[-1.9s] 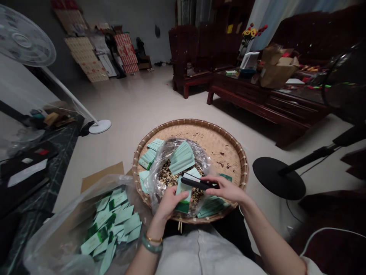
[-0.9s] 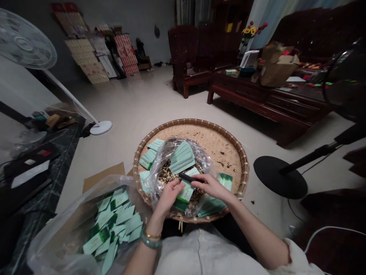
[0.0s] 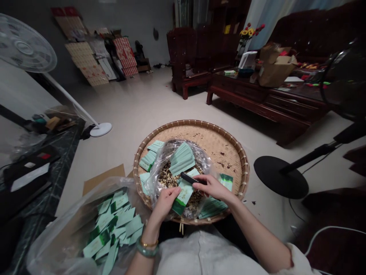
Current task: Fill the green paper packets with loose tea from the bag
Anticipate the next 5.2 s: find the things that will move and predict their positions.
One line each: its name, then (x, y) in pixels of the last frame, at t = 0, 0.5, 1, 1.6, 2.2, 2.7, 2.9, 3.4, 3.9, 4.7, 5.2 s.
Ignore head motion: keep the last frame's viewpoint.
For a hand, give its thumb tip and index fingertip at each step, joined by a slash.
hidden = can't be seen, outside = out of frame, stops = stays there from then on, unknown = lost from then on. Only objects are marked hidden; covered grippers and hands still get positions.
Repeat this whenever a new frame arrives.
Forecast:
black handheld heat sealer: (197, 183) (204, 178) (200, 196) stops
green paper packet: (183, 196) (175, 188) hidden hidden hidden hidden hidden hidden hidden hidden hidden
green paper packet: (193, 173) (193, 173) (190, 177) (189, 176) (191, 182) stops
left hand: (182, 189)/(183, 198) (174, 182)/(177, 189) (151, 182)/(156, 169) (178, 182)/(175, 171) (182, 183)/(178, 183) (181, 184)/(177, 184) (181, 184)/(177, 184) (181, 185)/(177, 184) (181, 185)/(178, 185) stops
right hand: (192, 185)/(189, 182) (200, 184)/(198, 180) (198, 176)/(198, 172) (195, 176)/(192, 168) (196, 172)/(196, 163) (196, 172)/(197, 163) (197, 173)/(194, 165) (197, 174)/(195, 164) (199, 174)/(196, 165) stops

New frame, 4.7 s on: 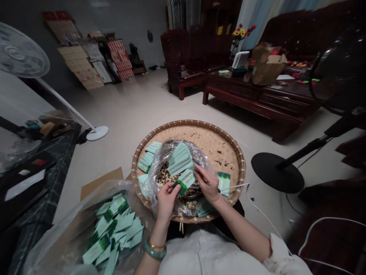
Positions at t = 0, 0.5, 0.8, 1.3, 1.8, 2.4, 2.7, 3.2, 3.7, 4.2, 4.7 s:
green paper packet: (185, 182) (185, 182) (185, 182) (185, 182) (185, 180) (182, 182) (182, 179) (182, 187) (179, 183) stops
left hand: (181, 186)/(177, 185) (181, 185)/(178, 185) (181, 186)/(178, 185) (180, 185)/(177, 185) (178, 185)/(175, 185) (175, 181)/(177, 184) (177, 184)/(171, 171) (183, 191)/(185, 177) (178, 188)/(176, 176) stops
right hand: (196, 173)/(194, 165) (196, 174)/(194, 165) (196, 174)/(193, 166) (196, 175)/(193, 166) (193, 172)/(195, 175) (186, 181)/(182, 185) (188, 174)/(185, 182) (184, 187)/(190, 195) (198, 180)/(187, 172) (192, 183)/(182, 175) (192, 176)/(187, 173)

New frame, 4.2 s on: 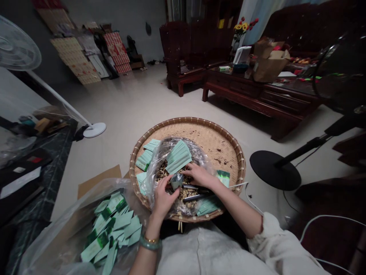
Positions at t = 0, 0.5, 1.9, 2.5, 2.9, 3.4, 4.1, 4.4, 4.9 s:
right hand: (191, 182)/(181, 173) (192, 175)/(186, 172) (189, 179)/(177, 174) (185, 168)/(176, 165) (190, 180)/(187, 175) (190, 179)/(186, 178) (181, 177)/(175, 176) (186, 171)/(179, 170) (182, 181)/(177, 177)

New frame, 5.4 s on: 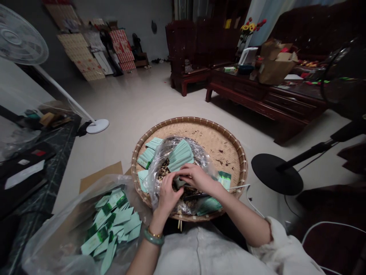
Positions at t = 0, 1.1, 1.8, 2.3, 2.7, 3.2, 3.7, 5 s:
green paper packet: (179, 184) (181, 178) (184, 188) (181, 185) (179, 191) (182, 192) (179, 186) (181, 189)
left hand: (179, 185)/(178, 173) (184, 192)/(181, 193) (182, 181)/(184, 182) (186, 191)/(183, 184) (186, 193)/(184, 188) (180, 195)/(184, 186) (181, 192)/(181, 182) (180, 182)/(184, 185)
right hand: (179, 178)/(173, 176) (192, 169)/(189, 161) (183, 176)/(187, 181) (194, 172)/(188, 175) (193, 197)/(185, 197) (192, 193)/(190, 194) (189, 181)/(189, 184) (183, 178)/(182, 171)

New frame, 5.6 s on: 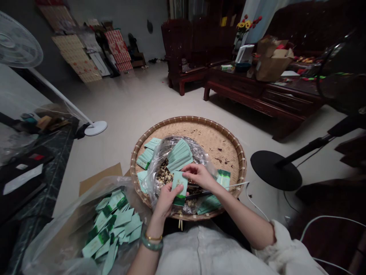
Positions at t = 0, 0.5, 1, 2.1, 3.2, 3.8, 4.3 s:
black handheld heat sealer: (200, 192) (200, 192) (200, 192) (200, 192) (200, 192) (197, 192) (197, 178)
left hand: (185, 185)/(184, 184) (186, 195)/(186, 186) (181, 195)/(184, 178) (181, 195)/(181, 176) (178, 181)/(181, 189) (181, 185)/(180, 183) (186, 190)/(183, 188)
right hand: (181, 174)/(181, 173) (188, 177)/(184, 182) (193, 186)/(190, 195) (183, 191)/(184, 190) (179, 181)/(182, 184) (200, 198)/(193, 184) (197, 186)/(193, 174)

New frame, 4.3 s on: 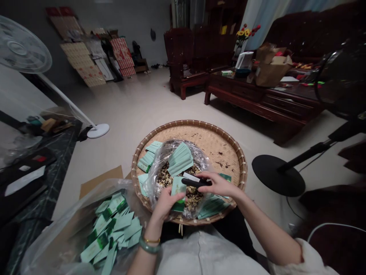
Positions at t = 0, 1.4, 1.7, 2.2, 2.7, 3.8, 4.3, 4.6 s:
black handheld heat sealer: (198, 182) (192, 180) (193, 180) (197, 182) (200, 193) stops
green paper packet: (178, 193) (180, 195) (180, 195) (174, 188) (184, 199) (121, 220) stops
left hand: (187, 193)/(185, 191) (176, 188)/(177, 190) (177, 188)/(178, 190) (169, 185)/(170, 186) (182, 192)/(183, 196) (159, 178)/(170, 178) (170, 184)/(173, 182) (171, 184)/(175, 182)
right hand: (198, 190)/(194, 178) (192, 184)/(191, 180) (191, 184)/(189, 181) (197, 188)/(196, 179) (182, 179)/(189, 186) (191, 179)/(189, 180) (187, 179)/(190, 185) (186, 183)/(186, 182)

